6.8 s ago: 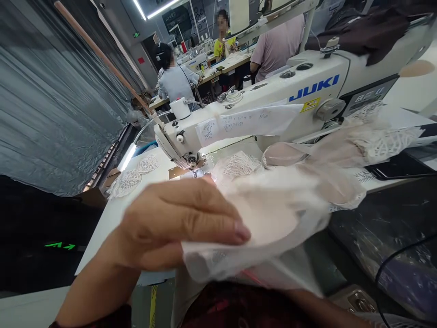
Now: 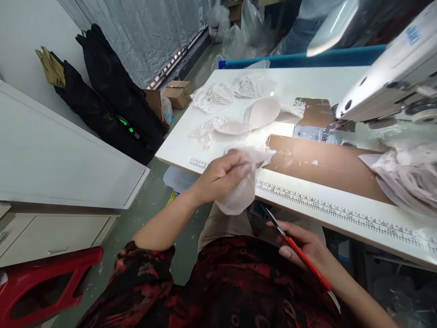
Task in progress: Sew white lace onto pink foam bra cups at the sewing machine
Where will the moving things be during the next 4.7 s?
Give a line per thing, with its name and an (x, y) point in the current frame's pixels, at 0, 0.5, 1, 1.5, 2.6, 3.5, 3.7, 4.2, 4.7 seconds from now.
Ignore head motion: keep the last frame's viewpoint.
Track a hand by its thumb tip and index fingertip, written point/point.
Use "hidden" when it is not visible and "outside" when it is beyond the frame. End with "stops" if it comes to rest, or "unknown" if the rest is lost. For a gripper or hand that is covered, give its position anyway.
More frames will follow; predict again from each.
red-handled scissors: (295, 247) (318, 259) (280, 244) (270, 241) (278, 242) (283, 247) (297, 231) (300, 243) (293, 261)
pink foam cup with white lace: (238, 191) (235, 218) (228, 226) (228, 231) (230, 233) (241, 252) (232, 232) (245, 239) (238, 241)
pink foam cup with white lace: (254, 158) (281, 172) (267, 184) (267, 184) (267, 184) (260, 250) (267, 225) hidden hidden
left hand: (254, 165)/(248, 176) (256, 196)/(251, 202) (242, 208)/(241, 212) (241, 213)/(240, 217) (244, 220)/(246, 224) (252, 246)/(253, 258) (244, 220)/(253, 225) (256, 221)/(263, 223) (246, 231)/(256, 233)
right hand: (275, 245)/(264, 224) (297, 257)/(282, 232) (263, 244)/(252, 221) (256, 239)/(247, 213) (263, 239)/(259, 228) (265, 238)/(259, 232) (273, 225)/(272, 214) (277, 239)/(271, 218) (275, 258)/(268, 247)

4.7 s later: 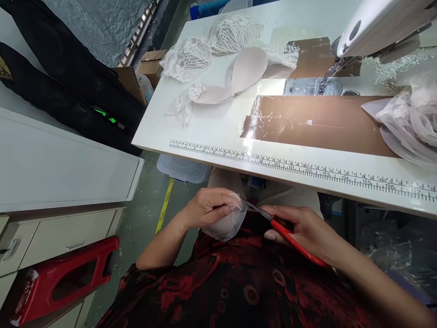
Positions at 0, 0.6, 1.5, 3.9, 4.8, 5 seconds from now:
red-handled scissors: (283, 231) (280, 231) (274, 231) (302, 216) (318, 228) (296, 230)
pink foam cup with white lace: (212, 95) (212, 95) (212, 95) (212, 101) (228, 199) (231, 207)
pink foam cup with white lace: (249, 68) (249, 68) (249, 68) (249, 68) (252, 143) (249, 151)
left hand: (233, 210)/(243, 210) (232, 209)/(243, 209) (237, 215)/(246, 215) (233, 99)/(228, 89) (250, 170)/(248, 176) (238, 188)/(234, 195)
right hand: (265, 231)/(258, 221) (262, 234)/(255, 222) (257, 237)/(253, 219) (290, 224)/(271, 211) (294, 229)/(277, 202) (276, 232)/(259, 207)

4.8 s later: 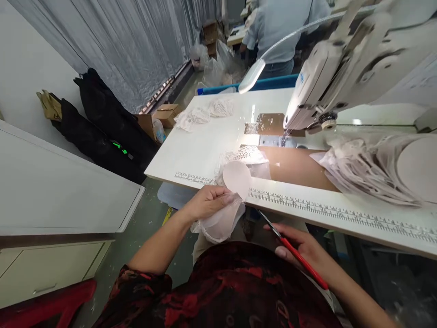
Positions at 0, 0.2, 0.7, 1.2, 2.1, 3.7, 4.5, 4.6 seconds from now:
red-handled scissors: (292, 249) (276, 251) (265, 243) (249, 240) (252, 237) (260, 252) (263, 248) (270, 250)
pink foam cup with white lace: (220, 221) (221, 227) (209, 225) (212, 230) (209, 224) (212, 242) (215, 241) (217, 239)
pink foam cup with white lace: (237, 178) (236, 183) (230, 184) (230, 184) (230, 184) hidden hidden hidden
left hand: (234, 196)/(235, 202) (227, 211)/(225, 219) (212, 212)/(216, 216) (217, 218)/(221, 222) (211, 218)/(217, 216) (222, 238)/(233, 240) (225, 237)/(235, 240) (225, 235)/(234, 238)
right hand: (273, 249)/(261, 227) (259, 252)/(247, 231) (247, 244)/(239, 228) (234, 242)/(229, 226) (238, 237)/(237, 231) (245, 254)/(243, 244) (248, 245)/(248, 245) (255, 248)/(248, 235)

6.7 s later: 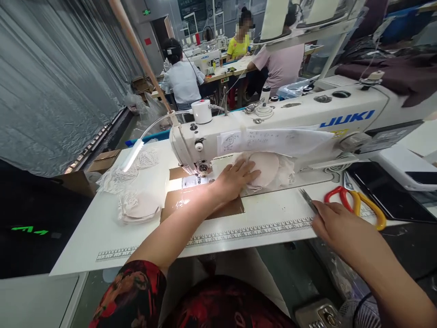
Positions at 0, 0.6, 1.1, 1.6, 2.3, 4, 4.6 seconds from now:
black thread snips: (309, 202) (266, 204) (232, 206) (240, 209) (250, 213) stops
stack of pink foam bra cups: (268, 171) (242, 175) stops
pink foam cup with white lace: (140, 208) (113, 212) (127, 206) (110, 219) stops
pink foam cup with white lace: hidden hidden hidden (37, 204) (134, 245) (174, 237) (171, 275)
left hand: (239, 181)/(257, 172) (139, 219)/(144, 211) (129, 207)/(134, 203) (46, 210)/(62, 200) (118, 234)/(128, 222) (145, 259)/(143, 221) (155, 286)/(167, 242)

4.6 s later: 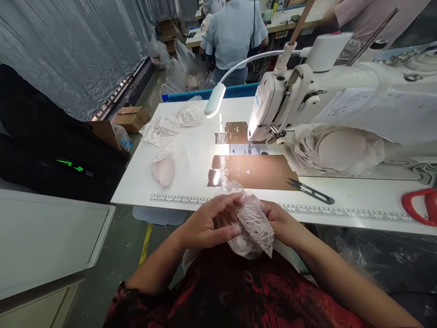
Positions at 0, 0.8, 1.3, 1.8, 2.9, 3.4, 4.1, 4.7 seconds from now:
pink foam cup with white lace: (249, 226) (245, 200) (245, 178) (242, 193) (246, 192) (225, 143) (235, 158) (235, 150)
left hand: (238, 231)/(244, 198) (244, 201)/(244, 197) (250, 194)/(248, 184) (240, 196)/(240, 180) (253, 182)/(248, 185) (230, 149)/(224, 154) (251, 160)/(257, 158) (248, 156)/(252, 152)
right hand: (245, 223)/(244, 221) (258, 190)/(253, 197) (259, 171)/(261, 181) (245, 189)/(246, 193) (251, 176)/(254, 185) (272, 162)/(269, 167) (262, 165)/(251, 165) (260, 162)/(250, 158)

